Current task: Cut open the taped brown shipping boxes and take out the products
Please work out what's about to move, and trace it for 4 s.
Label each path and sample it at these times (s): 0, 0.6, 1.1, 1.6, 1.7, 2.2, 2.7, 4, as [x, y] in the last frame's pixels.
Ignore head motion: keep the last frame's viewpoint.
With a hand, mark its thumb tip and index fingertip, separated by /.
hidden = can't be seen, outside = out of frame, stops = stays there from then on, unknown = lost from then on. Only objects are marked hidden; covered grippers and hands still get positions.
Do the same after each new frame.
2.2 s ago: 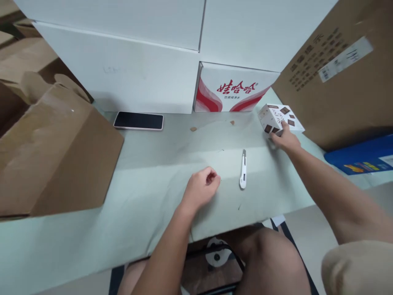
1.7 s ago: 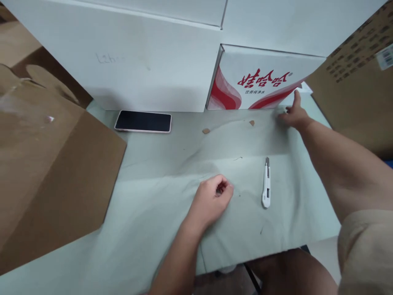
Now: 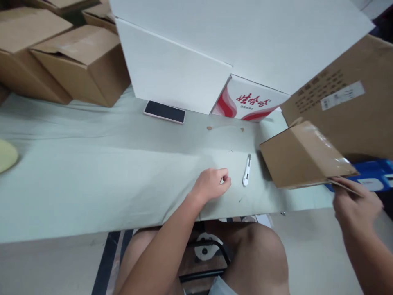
brown shipping box with barcode label: [301, 156] [292, 120] [277, 114] [277, 114] [277, 114] [277, 114] [277, 114] hidden
taped brown shipping box: [86, 64] [86, 64] [86, 64] [86, 64] [86, 64] [104, 67] hidden [220, 179]
white utility knife: [247, 170] [247, 170] [247, 170] [247, 170] [247, 170] hidden hidden [261, 166]
left hand: [226, 179]/[224, 185] [226, 170]/[222, 175] [222, 166]/[217, 172] [203, 164]/[196, 171] [195, 162]/[189, 169] [170, 152]/[162, 162] [111, 152]/[101, 140] [213, 179]/[205, 161]
right hand: [338, 183]/[332, 173] [306, 136]/[330, 129] [265, 138]/[264, 135] [204, 128]/[200, 123] [148, 115]/[142, 104] [90, 95]/[91, 71] unknown

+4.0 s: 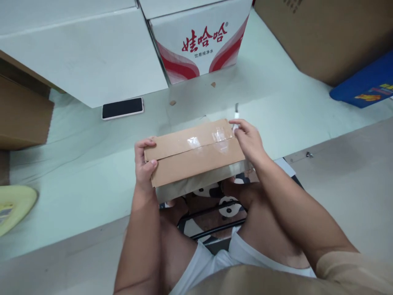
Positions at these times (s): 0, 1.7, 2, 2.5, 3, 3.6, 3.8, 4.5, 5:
taped brown shipping box: [193, 153] [207, 160] [206, 160] [208, 160] [211, 160] [210, 160] [208, 160] [199, 157] [202, 156]
white utility knife: [236, 121] [286, 169] [277, 168] hidden hidden [316, 153] [320, 147] [240, 125] [243, 121]
left hand: [157, 162]/[151, 146] [174, 167]/[170, 149] [174, 166]/[169, 149] [174, 167]/[170, 149] [173, 167]/[170, 149] [173, 166]/[168, 148] [169, 166]/[168, 147] [163, 154]/[149, 150] [160, 154]/[161, 157]
right hand: [236, 130]/[229, 123] [220, 156]/[218, 163] [216, 155]/[213, 162] unknown

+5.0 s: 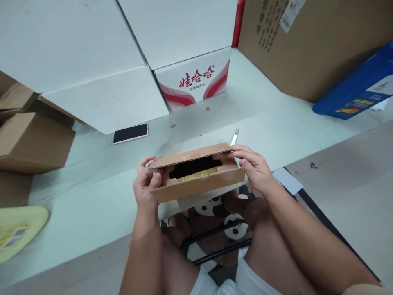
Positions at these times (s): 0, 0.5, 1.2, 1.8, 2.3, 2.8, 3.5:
taped brown shipping box: [196, 172] [196, 175] [197, 178] [181, 182] [113, 177] [89, 171] [89, 171]
yellow snack box: [198, 174] [194, 185] [183, 198] [192, 176] [157, 81] [193, 161] [174, 147]
left hand: [157, 173]/[159, 175] [146, 191]/[162, 187] [149, 195]/[149, 190] [119, 196]/[130, 198] [33, 223]/[53, 223] [119, 202]/[115, 189] [153, 165]/[158, 152]
right hand: [237, 159]/[224, 158] [235, 172]/[211, 169] [215, 181]/[201, 188] [204, 180]/[195, 169] [183, 138]/[188, 109] [198, 163]/[210, 143] [189, 160]/[197, 145]

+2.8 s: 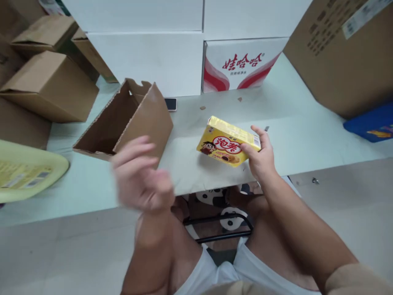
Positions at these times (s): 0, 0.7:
yellow snack box: [228, 143] [230, 120]
left hand: [178, 158]/[169, 147] [213, 132]/[205, 124]
right hand: [240, 145]/[249, 129] [247, 137]/[244, 127]

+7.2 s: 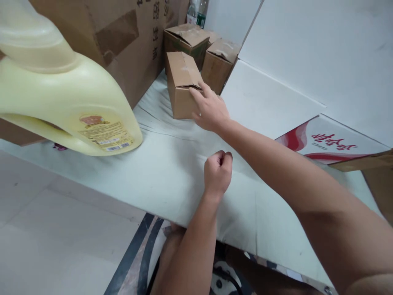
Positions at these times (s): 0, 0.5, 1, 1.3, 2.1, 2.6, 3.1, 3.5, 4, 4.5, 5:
taped brown shipping box: [184, 84] [186, 85] [239, 146] [289, 205] [286, 219] [283, 214] [281, 210] [277, 207] [276, 206] [276, 206] [272, 205]
white utility knife: hidden hidden hidden hidden [368, 231] outside outside outside outside outside outside
left hand: [229, 153]/[220, 167] [225, 149]/[216, 163] [242, 163]/[242, 163] [291, 195]/[291, 179] [322, 225]/[297, 196] [307, 221]/[295, 198] [309, 219]/[290, 197] [302, 217]/[290, 195] [300, 219]/[286, 194] [301, 219]/[285, 193] [299, 217]/[280, 191]

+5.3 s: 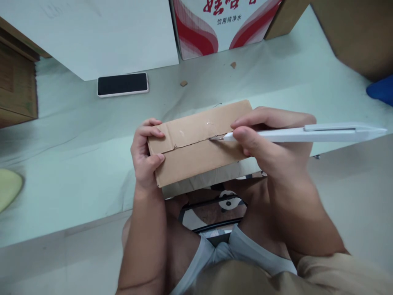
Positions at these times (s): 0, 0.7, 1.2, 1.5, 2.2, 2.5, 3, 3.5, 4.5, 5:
taped brown shipping box: [201, 143] [202, 143] [204, 145] [202, 142] [212, 156] [213, 156] [206, 160] [197, 162] [190, 156] [81, 157]
white utility knife: [301, 134] [330, 153] [274, 122] [259, 114] [244, 105] stops
white and teal product box: hidden hidden hidden hidden [213, 162] [209, 161] [191, 169] [182, 166] [193, 150] hidden
left hand: [165, 159]/[157, 140] [162, 161]/[154, 136] [140, 152]/[138, 131] [147, 132]/[144, 150] [99, 174]/[180, 161] [100, 183]/[177, 165] [123, 201]/[155, 171] [128, 193]/[151, 168] [185, 196]/[162, 159] [106, 196]/[35, 182]
right hand: [228, 127]/[231, 133] [268, 121]/[276, 130] [249, 127]/[246, 123] [264, 121]/[255, 121] unknown

